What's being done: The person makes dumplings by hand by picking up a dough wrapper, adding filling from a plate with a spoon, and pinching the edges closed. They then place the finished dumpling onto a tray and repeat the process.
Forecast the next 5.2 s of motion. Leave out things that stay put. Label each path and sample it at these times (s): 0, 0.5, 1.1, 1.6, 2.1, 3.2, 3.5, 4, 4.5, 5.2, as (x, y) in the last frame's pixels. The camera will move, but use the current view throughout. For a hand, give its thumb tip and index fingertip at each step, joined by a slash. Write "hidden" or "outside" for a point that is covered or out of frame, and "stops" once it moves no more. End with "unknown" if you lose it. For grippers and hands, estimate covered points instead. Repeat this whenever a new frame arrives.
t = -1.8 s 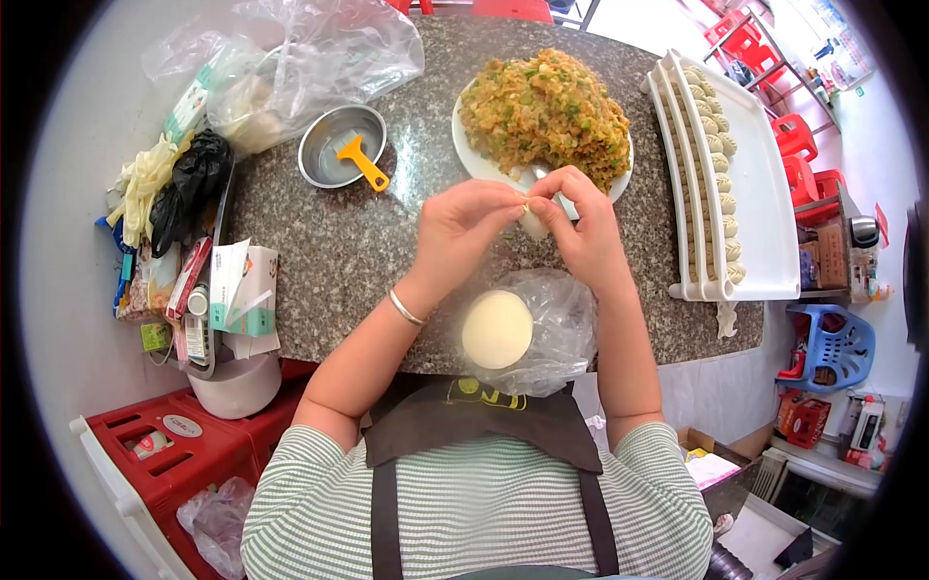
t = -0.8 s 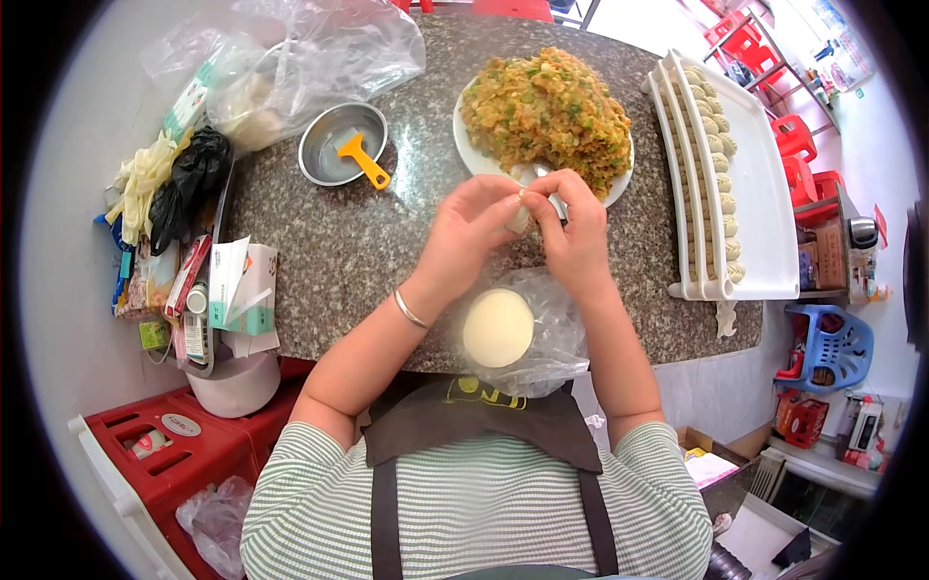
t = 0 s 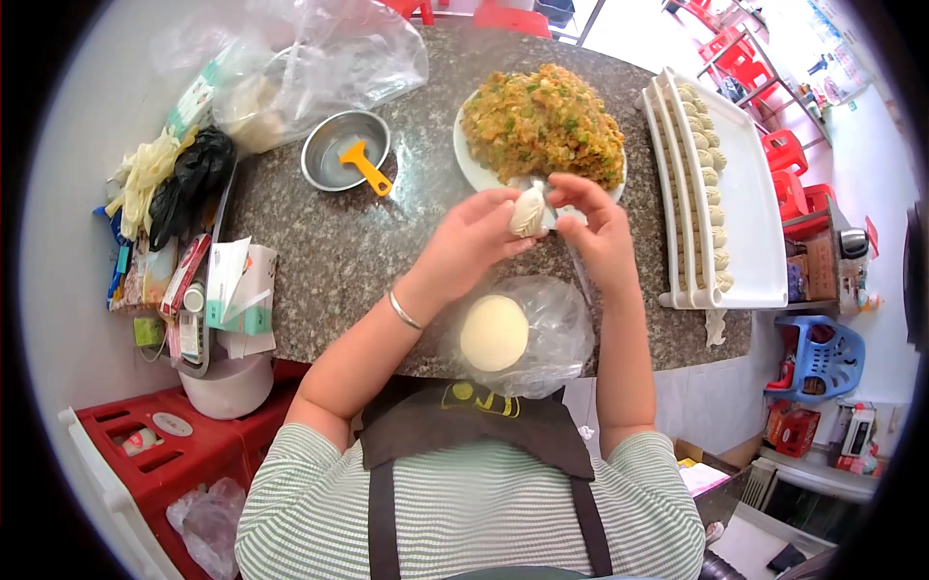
pleated dumpling: (527, 213) (748, 171) (722, 175) stops
dough wrapper / dumpling: (493, 332) (493, 332) (493, 332) (493, 334) (492, 334) (490, 324) (476, 296) (469, 250) (501, 233) (500, 224)
metal spoon: (572, 249) (572, 249) (572, 249) (572, 249) (572, 249) (562, 221) (576, 215) (562, 218) (563, 221) (536, 249)
left hand: (509, 208)/(529, 201) (501, 313)/(515, 286) (496, 314)/(503, 301) (482, 326)/(479, 305) (482, 326)/(482, 305) (483, 331)/(491, 322) (465, 284)/(478, 268) (448, 237)/(473, 228) (480, 207)/(509, 205) (473, 193)/(509, 191)
right hand: (552, 212)/(554, 192) (744, 180)/(750, 154) (732, 178)/(739, 156) (517, 312)/(511, 297) (510, 313)/(512, 303) (571, 267)/(577, 241) (586, 255)/(582, 231) (581, 261)/(576, 238) (582, 251)/(578, 231) (562, 284)/(552, 259)

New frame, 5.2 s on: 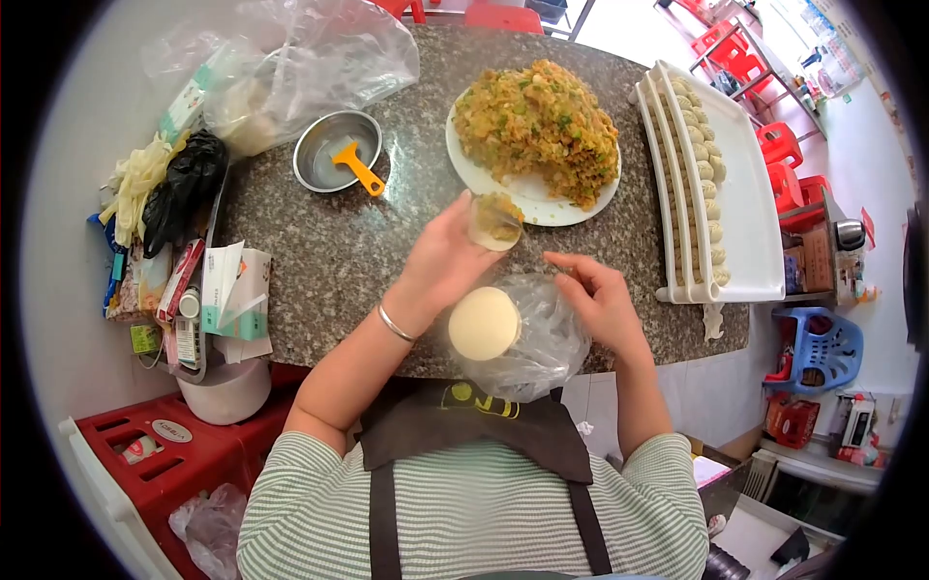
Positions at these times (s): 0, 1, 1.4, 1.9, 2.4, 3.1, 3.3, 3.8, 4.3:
dough wrapper / dumpling: (495, 222) (483, 222) (492, 227) (472, 207) (513, 186) (511, 187) (515, 196) (516, 202) (515, 206)
metal spoon: (531, 246) (550, 227) (531, 249) (547, 218) (565, 214) stops
left hand: (467, 191)/(503, 189) (453, 196)/(483, 193) (461, 204)/(494, 200) (454, 189)/(479, 186) (511, 196)/(513, 169) (503, 201)/(508, 185) (504, 204)/(510, 191) (505, 206)/(508, 186) (504, 209)/(508, 194)
right hand: (559, 282)/(548, 256) (577, 272)/(569, 246) (562, 286)/(549, 261) (572, 256)/(562, 236) (548, 217)/(546, 199) (533, 191)/(533, 189) (537, 192)/(539, 189) (531, 201)/(535, 199) (531, 204)/(535, 199)

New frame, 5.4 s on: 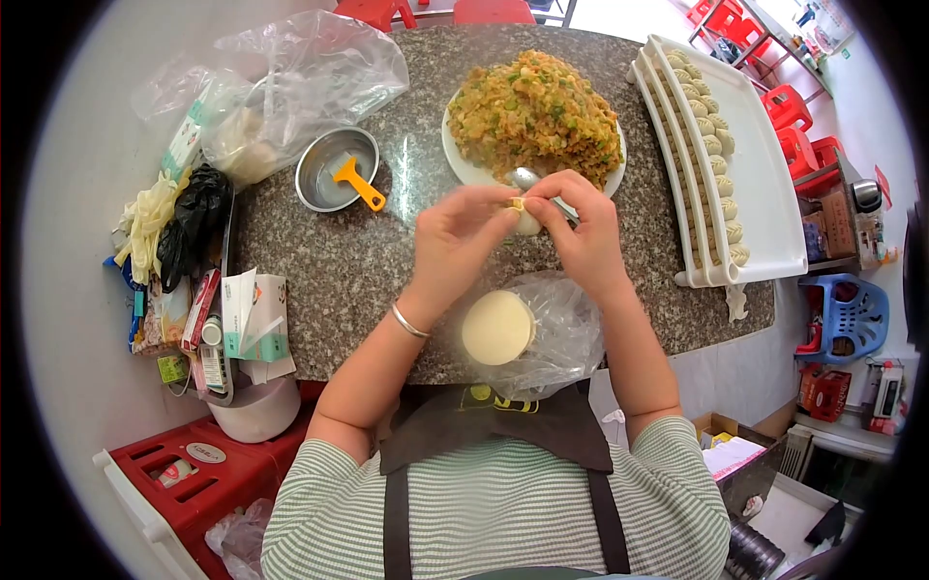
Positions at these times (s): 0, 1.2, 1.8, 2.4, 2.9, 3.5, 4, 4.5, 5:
left hand: (512, 222)/(514, 198) (510, 219)/(506, 197) (510, 217)/(508, 205) (510, 221)/(511, 210) (508, 221)/(510, 211) (507, 212)/(509, 203) (500, 209)/(504, 199) (504, 207)/(526, 201) (509, 211)/(532, 206)
right hand: (533, 206)/(537, 201) (532, 205)/(535, 198) (531, 201)/(534, 202) (529, 208)/(532, 205) (534, 204)/(538, 204) (531, 204)/(532, 204) (519, 205)/(527, 205) (549, 192)/(541, 180) (551, 228)/(554, 182)

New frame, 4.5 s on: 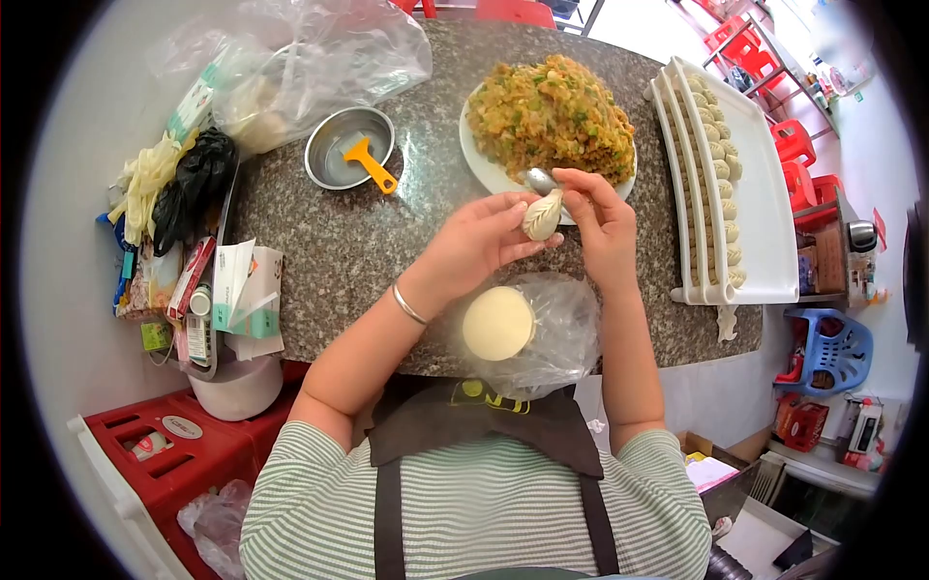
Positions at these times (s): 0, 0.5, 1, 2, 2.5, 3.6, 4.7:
dough wrapper / dumpling: (541, 216) (546, 226) (750, 188) (738, 188) hidden (739, 187) (739, 187)
dough wrapper / dumpling: (496, 323) (496, 323) (496, 323) (505, 319) (453, 265) (506, 225) (506, 214)
metal spoon: (560, 197) (560, 197) (560, 197) (560, 197) (560, 197) (586, 214) (541, 231)
left hand: (522, 204)/(543, 201) (525, 209)/(547, 207) (504, 293)/(506, 292) (499, 320)/(503, 311) (435, 240)/(458, 227) (483, 203)/(513, 198) (485, 192)/(513, 184)
right hand: (566, 195)/(559, 182) (565, 230)/(572, 185) (745, 193)/(753, 173) (741, 183)/(741, 179) (742, 173)/(747, 165) (598, 230)/(593, 214) (565, 257)/(557, 236)

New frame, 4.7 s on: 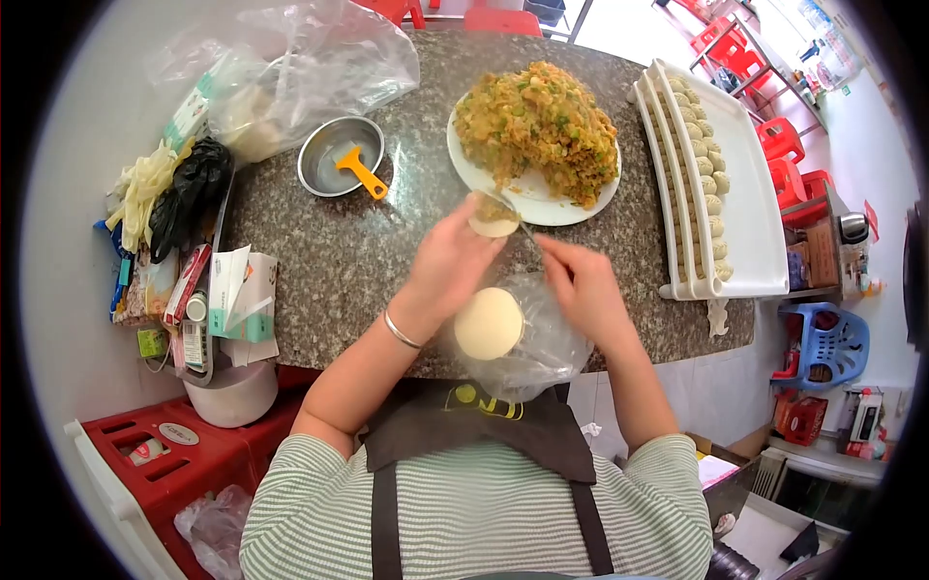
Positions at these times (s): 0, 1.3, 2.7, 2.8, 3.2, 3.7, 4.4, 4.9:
dough wrapper / dumpling: (493, 216) (490, 190) (526, 211) (524, 211) (528, 210) (530, 212) (531, 219) (535, 225)
metal spoon: (527, 231) (548, 216) (568, 203) stops
left hand: (471, 194)/(499, 186) (479, 188)/(496, 172) (513, 221)/(518, 204) (513, 221)/(518, 202) (515, 223)/(518, 204) (514, 220)/(514, 203) (516, 225)/(518, 210) (518, 225)/(523, 207)
right hand: (551, 256)/(543, 235) (578, 250)/(568, 227) (539, 207)/(544, 203) (542, 208)/(542, 201) (546, 202)/(549, 201) (547, 205)/(549, 204) (545, 208)/(550, 209) (545, 213)/(549, 208)

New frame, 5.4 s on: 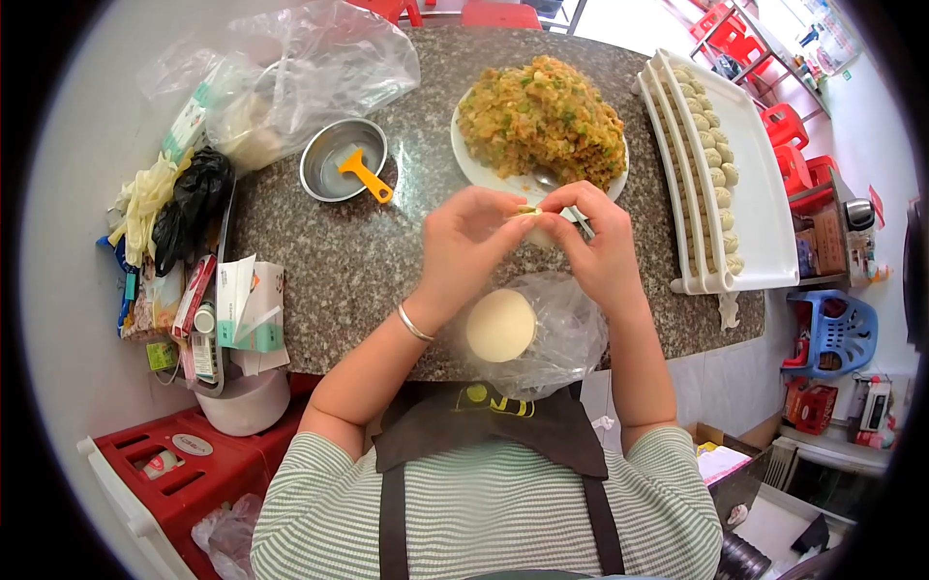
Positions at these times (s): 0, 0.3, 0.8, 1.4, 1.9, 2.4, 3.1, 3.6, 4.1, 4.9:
dough wrapper / dumpling: (539, 228) (543, 228) (546, 228) (545, 229) (537, 230) (525, 221) (535, 224) (736, 186) (740, 210) (742, 206)
left hand: (523, 223)/(525, 202) (528, 225)/(534, 216) (525, 223)/(528, 208) (525, 221)/(528, 210) (521, 222)/(525, 209) (516, 210)/(522, 197) (513, 209)/(542, 209) (527, 271)/(546, 241) (503, 306)/(509, 288) (496, 324)/(494, 314)
right hand: (548, 212)/(552, 210) (552, 209)/(555, 206) (552, 208)/(557, 209) (550, 210)/(553, 208) (542, 211)/(546, 209) (534, 206)/(540, 202) (554, 196)/(552, 198) (730, 204)/(741, 169) (746, 204)/(744, 190) (581, 261)/(597, 220)

